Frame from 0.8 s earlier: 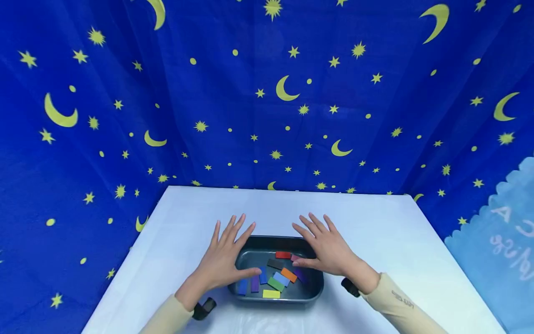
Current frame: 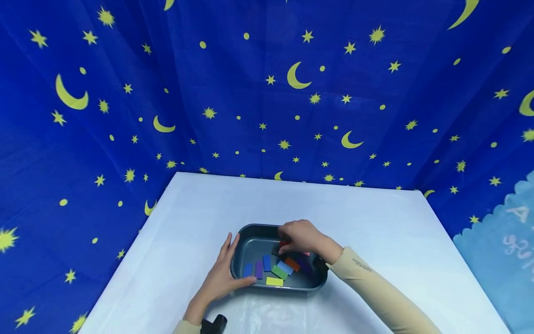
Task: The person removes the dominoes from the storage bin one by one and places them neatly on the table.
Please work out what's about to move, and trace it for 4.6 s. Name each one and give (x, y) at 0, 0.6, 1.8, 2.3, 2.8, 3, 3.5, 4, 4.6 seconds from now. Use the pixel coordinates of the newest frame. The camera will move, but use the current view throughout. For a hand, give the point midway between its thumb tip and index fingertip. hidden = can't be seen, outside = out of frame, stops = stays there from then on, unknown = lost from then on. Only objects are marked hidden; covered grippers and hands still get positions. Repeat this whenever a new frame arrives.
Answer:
dark blue domino: (267, 263) (267, 263) (266, 265) (267, 259) (270, 258) (270, 257) (291, 233) (334, 232) (335, 243)
right hand: (279, 248) (265, 258) (264, 263) (270, 259) (272, 259) (272, 257) (293, 234) (335, 230) (338, 244)

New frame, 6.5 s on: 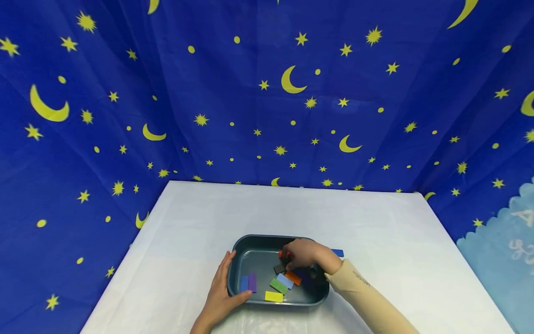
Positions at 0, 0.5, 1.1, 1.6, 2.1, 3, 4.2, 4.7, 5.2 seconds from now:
black domino: (280, 268) (281, 268) (275, 270) (269, 270) (269, 271) (276, 253) (351, 246) (356, 254) (356, 254)
right hand: (283, 265) (282, 267) (277, 270) (271, 268) (273, 271) (278, 250) (352, 243) (358, 252) unknown

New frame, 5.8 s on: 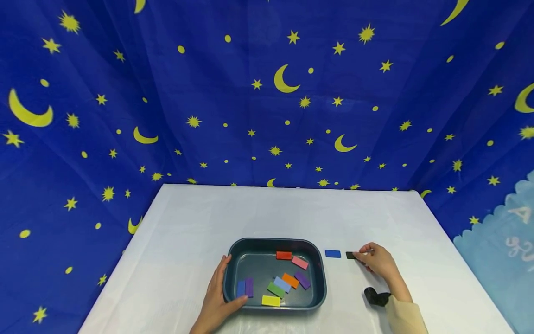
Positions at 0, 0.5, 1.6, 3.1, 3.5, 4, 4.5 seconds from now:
light blue domino: (282, 284) (282, 284) (282, 284) (266, 274) stops
right hand: (357, 256) (356, 253) (319, 234) (265, 272) (264, 272) (269, 276) (268, 276)

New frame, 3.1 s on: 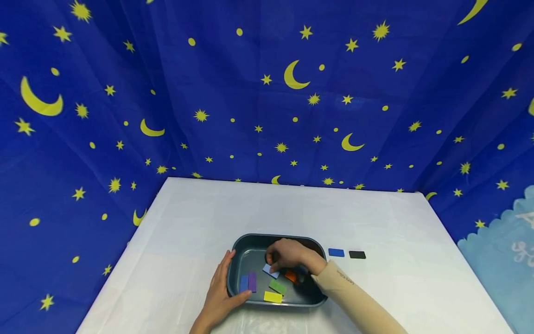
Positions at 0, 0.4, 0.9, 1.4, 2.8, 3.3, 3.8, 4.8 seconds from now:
light blue domino: (270, 271) (270, 270) (270, 271) (269, 272) (322, 227) (360, 238) (375, 249) (375, 254)
right hand: (269, 269) (268, 269) (273, 273) (272, 272) (322, 225) (362, 234) (377, 245) (379, 252)

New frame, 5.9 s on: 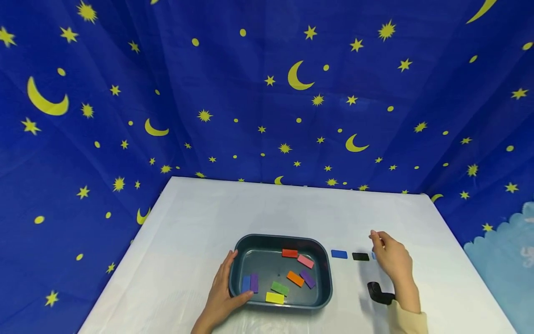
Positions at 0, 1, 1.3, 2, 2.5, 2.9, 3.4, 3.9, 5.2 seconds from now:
green domino: (280, 289) (280, 289) (280, 288) (274, 281) (270, 271) (269, 270) (270, 273) (269, 268) (306, 226)
right hand: (370, 236) (291, 265) (282, 282) (276, 278) (269, 268) (271, 273) (271, 277) (270, 270) (307, 227)

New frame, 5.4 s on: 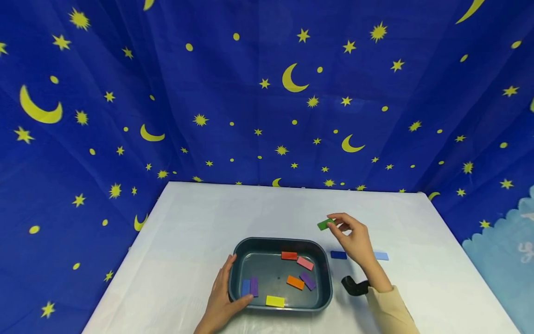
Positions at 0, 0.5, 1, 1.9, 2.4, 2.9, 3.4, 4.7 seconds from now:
green domino: (325, 224) (366, 235) (391, 246) (399, 255) stops
right hand: (326, 223) (368, 233) (396, 243) (404, 252) (403, 254) (403, 253) (405, 249) (249, 281)

